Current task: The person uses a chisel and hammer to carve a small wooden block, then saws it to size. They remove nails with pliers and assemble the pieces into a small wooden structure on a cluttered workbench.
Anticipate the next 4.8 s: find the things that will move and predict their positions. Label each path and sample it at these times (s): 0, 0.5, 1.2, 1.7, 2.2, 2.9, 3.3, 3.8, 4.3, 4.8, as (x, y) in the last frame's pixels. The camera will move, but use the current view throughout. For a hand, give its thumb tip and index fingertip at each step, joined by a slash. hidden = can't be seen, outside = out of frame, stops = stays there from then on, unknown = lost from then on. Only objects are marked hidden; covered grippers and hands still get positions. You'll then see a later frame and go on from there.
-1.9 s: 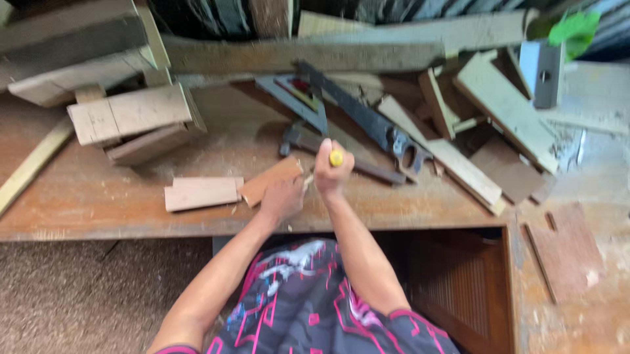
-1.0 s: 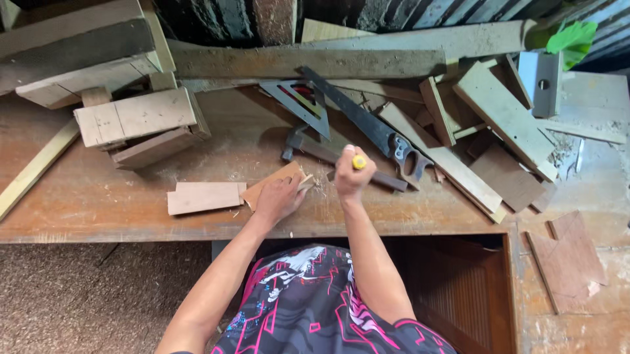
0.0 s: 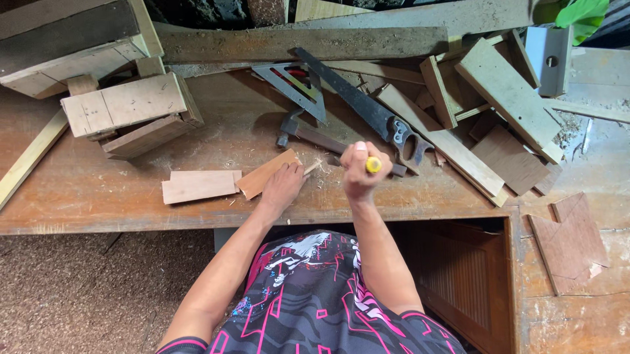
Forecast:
yellow-handled chisel: (368, 164) (344, 166) (366, 160) (342, 154) (363, 151) (351, 161) (356, 163) (365, 150) (339, 163) (361, 153)
left hand: (308, 179)/(300, 171) (307, 179)/(302, 173) (308, 179)/(301, 174) (308, 179)/(302, 174) (318, 192)/(305, 167) (312, 183)/(310, 167) stops
right hand: (359, 145)/(356, 167) (337, 139)/(335, 161) (356, 140)/(347, 159) (335, 130)/(330, 155) (356, 130)/(348, 154) (345, 140)/(342, 163) (348, 143)/(341, 164) (355, 138)/(345, 156) (334, 142)/(335, 155) (353, 132)/(346, 155)

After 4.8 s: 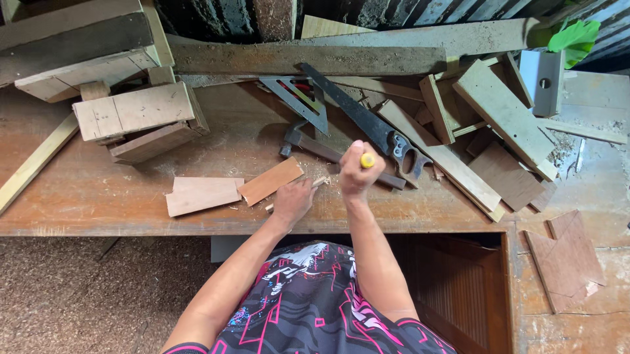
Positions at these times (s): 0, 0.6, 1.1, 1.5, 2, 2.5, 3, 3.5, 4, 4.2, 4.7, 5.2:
yellow-handled chisel: (363, 162) (336, 166) (347, 165) (362, 164) (325, 145) (322, 153) (322, 164) (321, 163) (322, 165) (309, 170) (301, 165) (295, 172)
small pale wooden block with a chipped end: (297, 194) (292, 192) (300, 198) (293, 202) (296, 193) (288, 201) (285, 212) (281, 215) (274, 206) stops
left hand: (316, 190)/(309, 187) (317, 187)/(310, 184) (309, 181)/(303, 177) (295, 180)/(289, 177) (274, 179)/(281, 179) (272, 201)/(261, 202) (266, 216)/(253, 227) (302, 226)/(282, 204) (282, 205)/(269, 202) stops
right hand: (357, 143)/(349, 164) (333, 145)/(334, 163) (340, 148)/(336, 167) (356, 146)/(351, 166) (311, 131)/(319, 152) (303, 148)/(315, 167) (302, 159)/(317, 173) (303, 156)/(318, 170) (306, 153)/(316, 169) (295, 156)/(303, 174) (285, 152)/(294, 172) (280, 151)/(288, 172)

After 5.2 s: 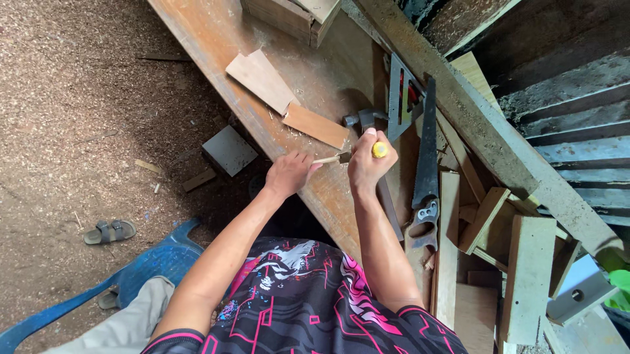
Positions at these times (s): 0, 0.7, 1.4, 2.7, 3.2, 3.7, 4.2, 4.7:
yellow-handled chisel: (369, 152) (363, 146) (368, 145) (384, 162) (392, 161) stops
small pale wooden block with a chipped end: (311, 163) (312, 156) (312, 158) (307, 168) (314, 181) (325, 186) (329, 180) (325, 167)
hand saw: (426, 174) (426, 174) (426, 174) (426, 174) (426, 174) (426, 174) (426, 174) (442, 173)
left hand: (320, 165)/(308, 160) (319, 162)/(309, 160) (319, 162)/(309, 159) (306, 151)/(301, 133) (306, 172)/(325, 158) (314, 192)/(334, 161) (323, 181)/(318, 169) (327, 182)/(319, 152)
right hand: (379, 125)/(365, 146) (371, 124)/(360, 142) (372, 123)/(361, 144) (384, 137)/(377, 159) (415, 144)/(397, 156) (430, 173)/(407, 169) (406, 173)/(402, 174) (417, 223)/(443, 211)

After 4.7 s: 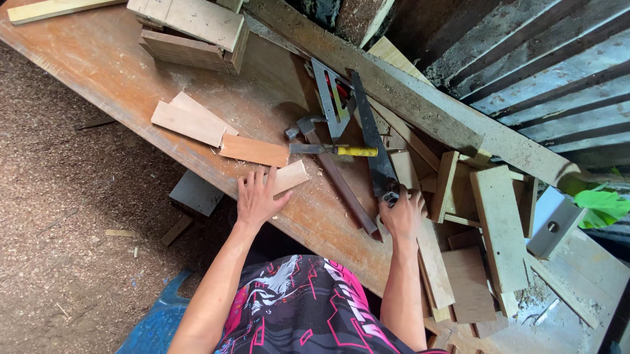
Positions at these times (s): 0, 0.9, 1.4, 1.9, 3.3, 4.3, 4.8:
small pale wooden block with a chipped end: (281, 181) (305, 185) (222, 187) (206, 198) (212, 179) (212, 161) (208, 157)
hand saw: (378, 157) (389, 163) (319, 137) (214, 183) (134, 178) (132, 216) (158, 216)
left hand: (288, 193)/(271, 168) (314, 196)/(295, 176) (233, 190)/(210, 185) (206, 190)/(197, 203) (203, 218)/(201, 208) (199, 242)/(210, 241) (231, 236)/(234, 243)
right hand: (385, 204)/(405, 186) (381, 203)/(415, 196) (323, 189)/(349, 165) (258, 197)/(264, 186) (203, 204)/(211, 194) (220, 168)/(200, 158) (215, 168)/(188, 162)

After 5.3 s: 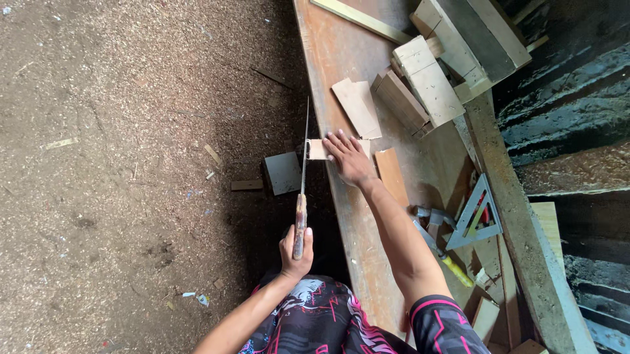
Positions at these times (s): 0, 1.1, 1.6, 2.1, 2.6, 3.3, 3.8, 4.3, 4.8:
small pale wooden block with a chipped end: (339, 149) (341, 151) (340, 149) (341, 146) (340, 146) (343, 142) (349, 154) (349, 141) (359, 139)
hand saw: (303, 182) (312, 178) (310, 171) (312, 172) (310, 168) (313, 189) (287, 155) (426, 186) (458, 264)
left hand: (309, 230)/(305, 236) (312, 220)/(308, 228) (316, 215)/(312, 224) (316, 218)/(313, 224) (314, 212)/(311, 221) (312, 231)/(308, 239) (298, 214)/(293, 217) (378, 255)/(392, 243) (364, 170)/(366, 143)
right hand: (330, 157)/(324, 138) (327, 163)/(326, 143) (329, 161)/(325, 144) (329, 159)/(327, 143) (328, 158)/(326, 142) (331, 151)/(330, 137) (337, 165)/(340, 150) (381, 217)/(389, 206) (428, 283)/(471, 303)

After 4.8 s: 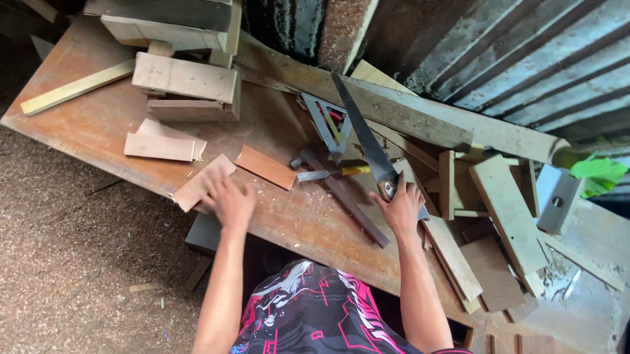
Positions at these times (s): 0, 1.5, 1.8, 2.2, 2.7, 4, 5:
yellow-handled chisel: (337, 173) (345, 142) (261, 176) (253, 201) (256, 205) (270, 207) (265, 207)
small pale wooden block with a chipped end: (204, 182) (283, 193) (283, 193) (263, 189) (260, 186) (262, 184) (256, 191)
claw hammer: (342, 196) (342, 196) (342, 196) (342, 196) (342, 196) (342, 196) (337, 182)
left hand: (246, 185)/(222, 169) (341, 147)/(337, 137) (239, 154)/(255, 160) (242, 183)/(257, 190) (274, 187)/(270, 199) (280, 183)/(277, 201) (275, 185)/(273, 200)
right hand: (370, 196)/(405, 174) (334, 189)/(343, 181) (326, 189)/(333, 178) (291, 209)/(281, 199) (289, 205)/(283, 199) (291, 208)/(286, 204) (314, 178)/(306, 156)

